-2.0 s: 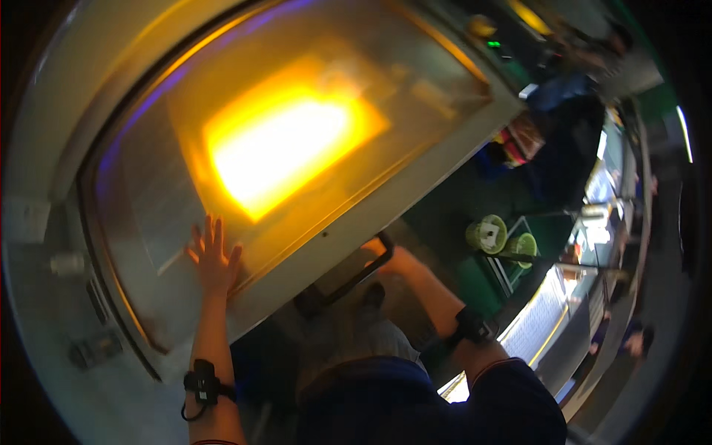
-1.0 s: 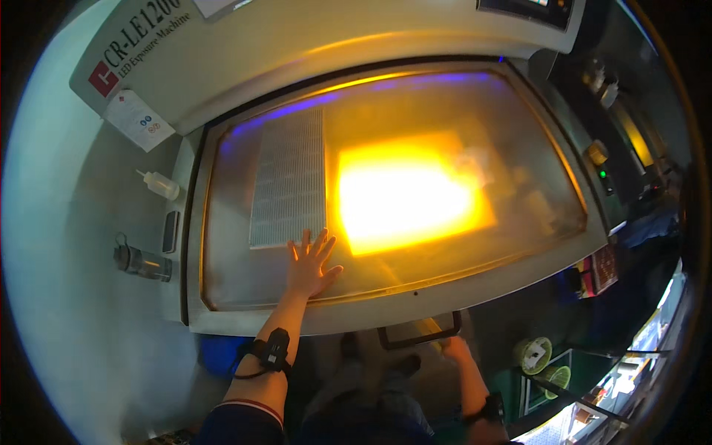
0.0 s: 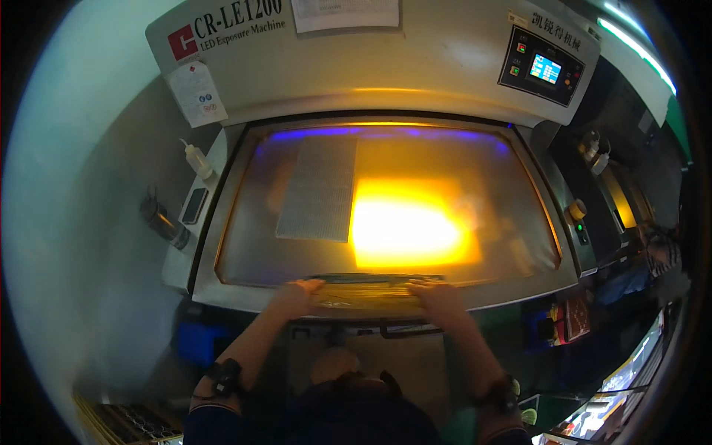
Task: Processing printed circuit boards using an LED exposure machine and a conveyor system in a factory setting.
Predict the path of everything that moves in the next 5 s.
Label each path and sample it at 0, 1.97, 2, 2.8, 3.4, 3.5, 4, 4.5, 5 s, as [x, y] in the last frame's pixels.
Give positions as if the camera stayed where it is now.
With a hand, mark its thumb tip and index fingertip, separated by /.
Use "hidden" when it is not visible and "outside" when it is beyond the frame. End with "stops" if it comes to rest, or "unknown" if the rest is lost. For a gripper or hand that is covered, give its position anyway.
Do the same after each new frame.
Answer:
yellow squeegee with green blade: [367, 296] [358, 270] [360, 271] [353, 294] [341, 149] [340, 137] [342, 242] [382, 264] [417, 295]
left hand: [319, 311]/[326, 283] [318, 291]/[328, 266] [317, 292]/[327, 267] [291, 307]/[311, 285] [302, 154]/[306, 148] [301, 145]/[306, 139] [289, 212]/[300, 201] [338, 300]/[341, 264] [329, 346]/[321, 336]
right hand: [424, 303]/[414, 290] [539, 243]/[552, 234] [548, 245]/[563, 236] [405, 311]/[395, 285] [378, 155]/[364, 140] [379, 144]/[365, 131] [370, 227]/[359, 208] [426, 266]/[414, 249] [449, 302]/[444, 287]

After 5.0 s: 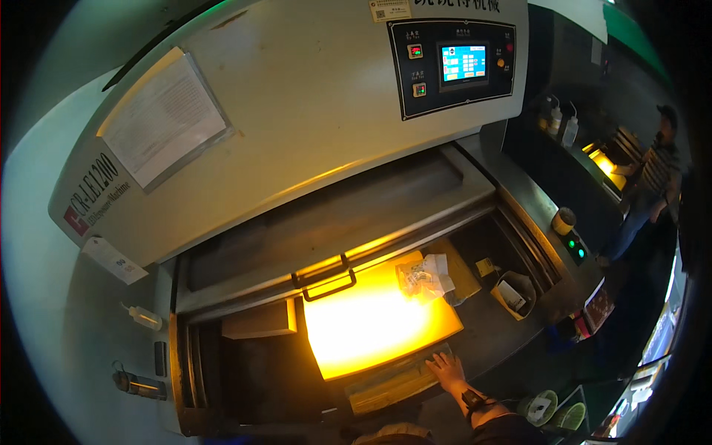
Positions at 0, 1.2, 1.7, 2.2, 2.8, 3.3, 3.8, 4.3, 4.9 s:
glass exposure frame lid with black handle: hidden [342, 314] [326, 300] [280, 301] [341, 268] stops
dark copper-edged circuit board: hidden hidden [258, 378] [258, 378] [262, 383] [276, 393] [295, 406] [322, 421] outside
circuit board with black slot pattern: hidden [261, 368] [261, 368] [267, 376] [285, 399] [312, 388] [304, 391] [311, 390] hidden
plain gray circuit board: hidden hidden hidden hidden hidden hidden [423, 326] outside hidden
left hand: outside outside/[219, 416] [112, 400]/[127, 367] [116, 392]/[124, 359] [235, 388]/[222, 385] [283, 385]/[285, 379] [275, 391]/[273, 385] [282, 393]/[284, 379] outside
right hand: [436, 375]/[426, 363] outside/[339, 444] [358, 357]/[375, 340] [370, 367]/[367, 360] [383, 377]/[388, 367] [440, 317]/[469, 302] [461, 347]/[477, 343] outside unknown

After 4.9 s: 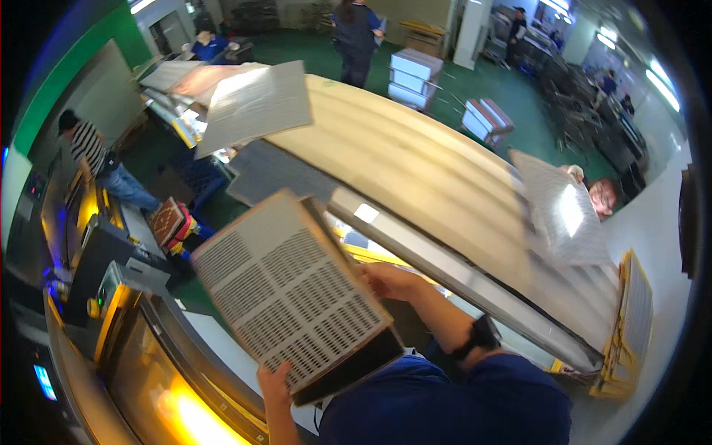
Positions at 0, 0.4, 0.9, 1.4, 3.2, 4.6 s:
dark copper-edged circuit board: [345, 362] [452, 333] [480, 306] hidden hidden hidden
circuit board with black slot pattern: [289, 289] [467, 304] [482, 292] hidden hidden hidden
gray finely lined circuit board: [256, 106] [256, 106] [256, 106] [263, 108] [219, 441] outside
gray circuit board with small dashes: [560, 209] [560, 209] [560, 209] [519, 233] outside outside
left hand: [287, 365]/[279, 351] [400, 297]/[393, 276] [254, 206]/[256, 201] [209, 155]/[215, 150] outside outside
right hand: [361, 265]/[346, 274] [512, 276]/[528, 270] [522, 306]/[535, 306] [498, 317]/[503, 309] [234, 391]/[238, 394] [214, 427]/[192, 427]

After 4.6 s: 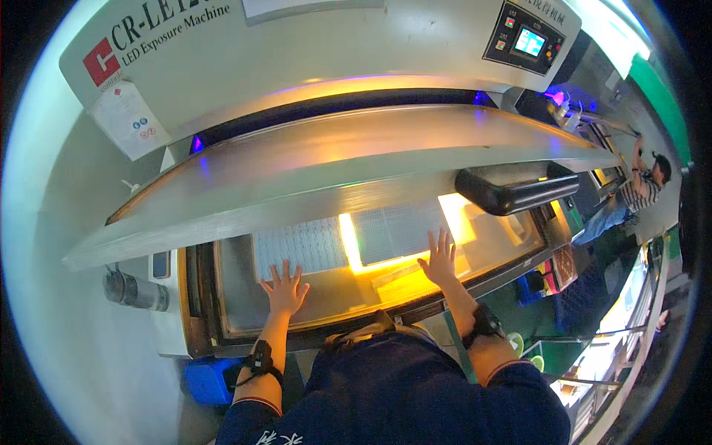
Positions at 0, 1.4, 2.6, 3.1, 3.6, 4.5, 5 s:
yellow squeegee with green blade: hidden hidden hidden [451, 328] [356, 324] [318, 313] [323, 215]
glass exposure frame lid with black handle: [356, 156] [389, 213] [360, 219] stops
gray finely lined circuit board: [400, 231] [387, 204] stops
gray circuit board with small dashes: [298, 247] [290, 220] stops
left hand: [307, 286]/[298, 267] [347, 284]/[337, 262] [378, 316]/[367, 299] [376, 315]/[365, 299] [312, 361]/[311, 332] [277, 327]/[280, 309] [282, 239]/[286, 218]
right hand: [420, 258]/[433, 232] [420, 337]/[423, 333] [448, 298]/[446, 288] [472, 338]/[464, 327] [405, 326]/[391, 315] [370, 310]/[353, 296] [365, 220]/[352, 207]

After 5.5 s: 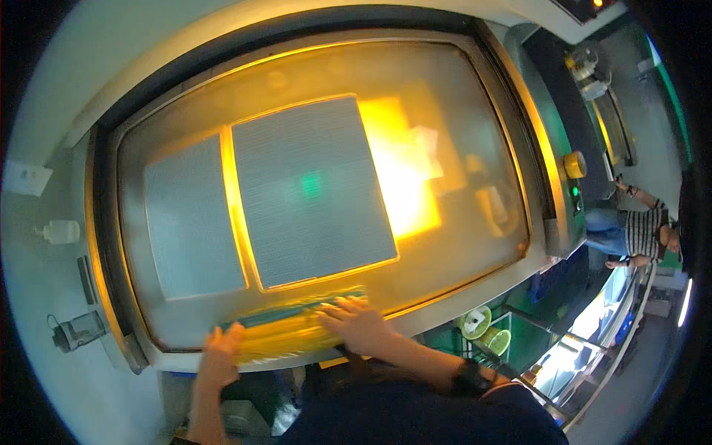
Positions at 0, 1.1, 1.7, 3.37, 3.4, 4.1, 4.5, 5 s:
yellow squeegee with green blade: [291, 328] [370, 294] [402, 292] [325, 296] [335, 306] [351, 263] [343, 265] [358, 272]
glass exposure frame lid with black handle: hidden hidden hidden hidden hidden outside outside [331, 169]
left hand: [239, 364]/[246, 333] [302, 315]/[311, 278] [315, 334]/[319, 295] [267, 310]/[274, 284] [274, 316]/[276, 291] [303, 290]/[309, 262] [305, 298]/[309, 273] [254, 282]/[282, 275]
right hand: [341, 333]/[321, 315] [416, 267]/[397, 255] [548, 206]/[570, 200] [386, 282]/[369, 269] [388, 287]/[371, 272] [415, 268]/[396, 242] [413, 308]/[416, 281] [439, 346]/[440, 335]

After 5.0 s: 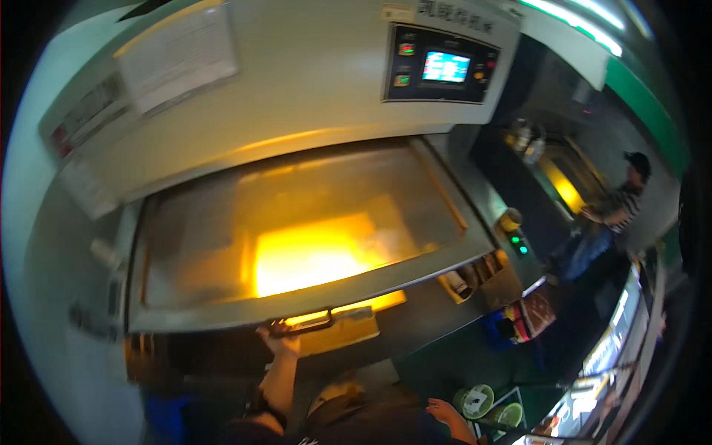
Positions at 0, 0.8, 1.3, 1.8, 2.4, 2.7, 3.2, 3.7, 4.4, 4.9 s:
glass exposure frame lid with black handle: [303, 231] [294, 256] [271, 146] stops
narrow finely striped circuit board: hidden hidden [208, 271] [208, 281] [288, 392] outside outside hidden hidden hidden
left hand: [257, 330]/[278, 326] [211, 368]/[231, 370] [204, 310]/[192, 291] [197, 345]/[198, 336] [229, 393]/[230, 391] [265, 414]/[276, 404] outside outside outside [315, 443]/[325, 437]
right hand: [425, 408]/[427, 400] [424, 410]/[424, 402] [248, 325]/[252, 309] [244, 328]/[269, 314] [295, 434]/[297, 434] outside outside unknown

